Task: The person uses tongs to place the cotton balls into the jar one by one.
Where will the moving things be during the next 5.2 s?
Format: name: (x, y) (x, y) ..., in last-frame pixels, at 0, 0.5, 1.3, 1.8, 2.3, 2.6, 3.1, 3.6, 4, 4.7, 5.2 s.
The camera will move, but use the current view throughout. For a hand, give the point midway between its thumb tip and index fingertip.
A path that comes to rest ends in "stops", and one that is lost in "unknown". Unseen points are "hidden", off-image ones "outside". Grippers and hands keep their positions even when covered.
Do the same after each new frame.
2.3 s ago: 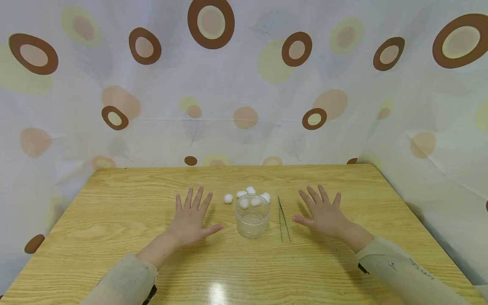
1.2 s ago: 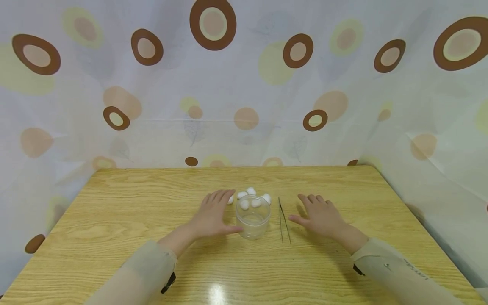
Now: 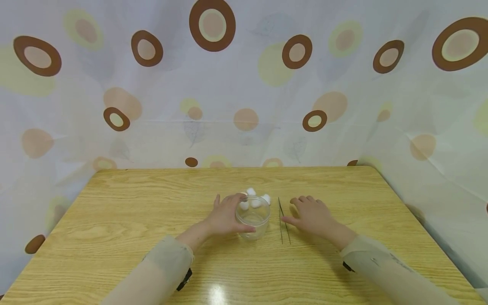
clear plastic jar: (252, 217) (252, 217) (252, 217) (253, 217) (253, 218) (251, 218) (248, 218) (248, 219) (247, 220) (242, 221) (242, 221)
metal tongs: (283, 219) (283, 218) (283, 219) (286, 217) (293, 211) (297, 206) (299, 196) (300, 195) (302, 194) (300, 190) (293, 190)
right hand: (291, 208) (286, 208) (285, 216) (288, 215) (294, 205) (297, 201) (301, 192) (301, 191) (302, 189) (298, 185) (290, 186)

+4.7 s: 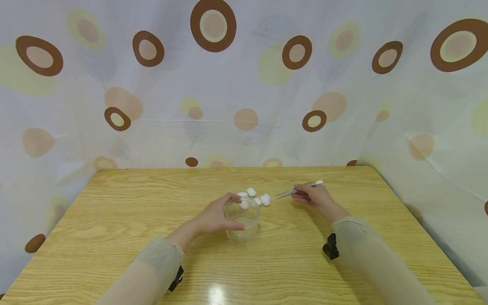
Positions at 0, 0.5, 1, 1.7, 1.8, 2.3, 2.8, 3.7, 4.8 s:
metal tongs: (300, 190) (293, 189) (289, 188) (297, 186) (299, 184) (300, 179) (292, 179) (281, 185) (291, 181)
white cotton ball: (265, 200) (265, 200) (264, 200) (270, 194) (271, 193) (272, 186) (263, 187) (253, 200) (240, 218)
right hand: (298, 185) (290, 185) (289, 184) (299, 181) (301, 180) (303, 175) (294, 173) (282, 181) (292, 174)

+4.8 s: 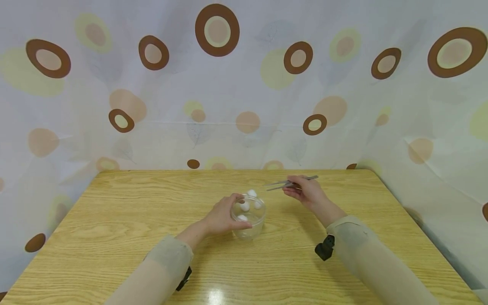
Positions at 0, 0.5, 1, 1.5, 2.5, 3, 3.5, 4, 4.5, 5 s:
metal tongs: (292, 183) (296, 187) (286, 191) (280, 192) (285, 191) (290, 190) (293, 189) (292, 186) (286, 185) (278, 189)
white cotton ball: (258, 204) (258, 204) (258, 204) (259, 203) (262, 200) (265, 196) (268, 194) (267, 191) (260, 191) (251, 199)
right hand: (293, 176) (294, 181) (286, 187) (280, 187) (287, 186) (293, 185) (297, 184) (294, 181) (288, 179) (280, 185)

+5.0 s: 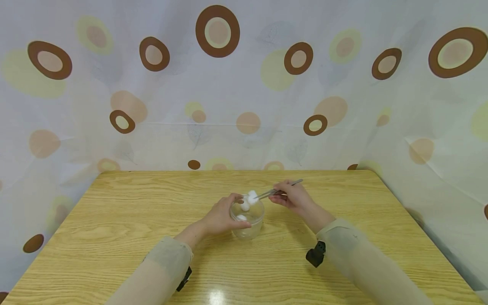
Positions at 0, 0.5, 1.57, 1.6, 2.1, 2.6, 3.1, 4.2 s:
white cotton ball: (252, 200) (250, 202) (248, 203) (248, 203) (252, 216) stops

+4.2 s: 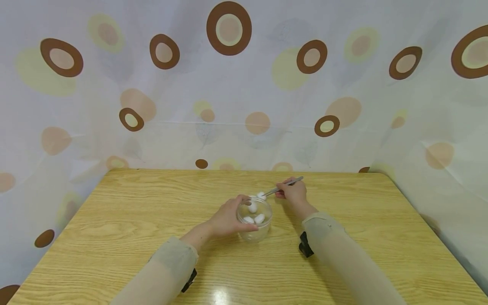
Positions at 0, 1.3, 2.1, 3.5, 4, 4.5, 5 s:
clear plastic jar: (254, 220) (254, 221) (255, 221) (255, 220) (255, 220) (250, 222) (239, 220)
metal tongs: (283, 187) (295, 188) (302, 184) (286, 193) (287, 191) (288, 187) (280, 192)
white cotton ball: (249, 220) (249, 221) (248, 221) (248, 221) (249, 221) (245, 223) (234, 220)
white cotton ball: (259, 219) (260, 219) (260, 218) (260, 219) (260, 219) (256, 221) (245, 218)
white cotton ball: (261, 197) (270, 194) (275, 189) (258, 207) (256, 226) (253, 230) (243, 232)
left hand: (260, 210) (260, 210) (260, 210) (260, 210) (260, 210) (256, 212) (245, 209)
right hand: (284, 183) (298, 184) (305, 180) (286, 189) (289, 186) (290, 181) (282, 187)

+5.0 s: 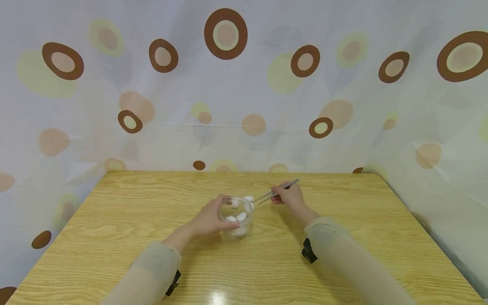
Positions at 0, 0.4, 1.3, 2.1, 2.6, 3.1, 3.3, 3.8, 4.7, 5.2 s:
clear plastic jar: (236, 219) (232, 218) hidden (236, 218) (239, 217) (240, 217) (243, 218) (248, 219) stops
metal tongs: (276, 192) (272, 193) (276, 193) (289, 188) (292, 178) (282, 178) (279, 178) (276, 184) (281, 181) (282, 184)
white cotton ball: (231, 219) (227, 219) hidden (231, 218) (234, 218) (235, 218) (238, 219) stops
white cotton ball: (242, 217) (238, 215) hidden (241, 215) (245, 216) (246, 215) (249, 217) (253, 218) stops
white cotton ball: (240, 230) (236, 230) hidden (240, 229) (243, 229) (244, 230) (247, 231) stops
white cotton ball: (249, 207) (249, 207) (253, 207) (263, 196) (263, 185) (254, 186) (251, 190) (249, 199) (247, 214) (247, 216)
right hand: (278, 187) (272, 189) (277, 189) (292, 183) (295, 175) (286, 174) (282, 175) (279, 180) stops

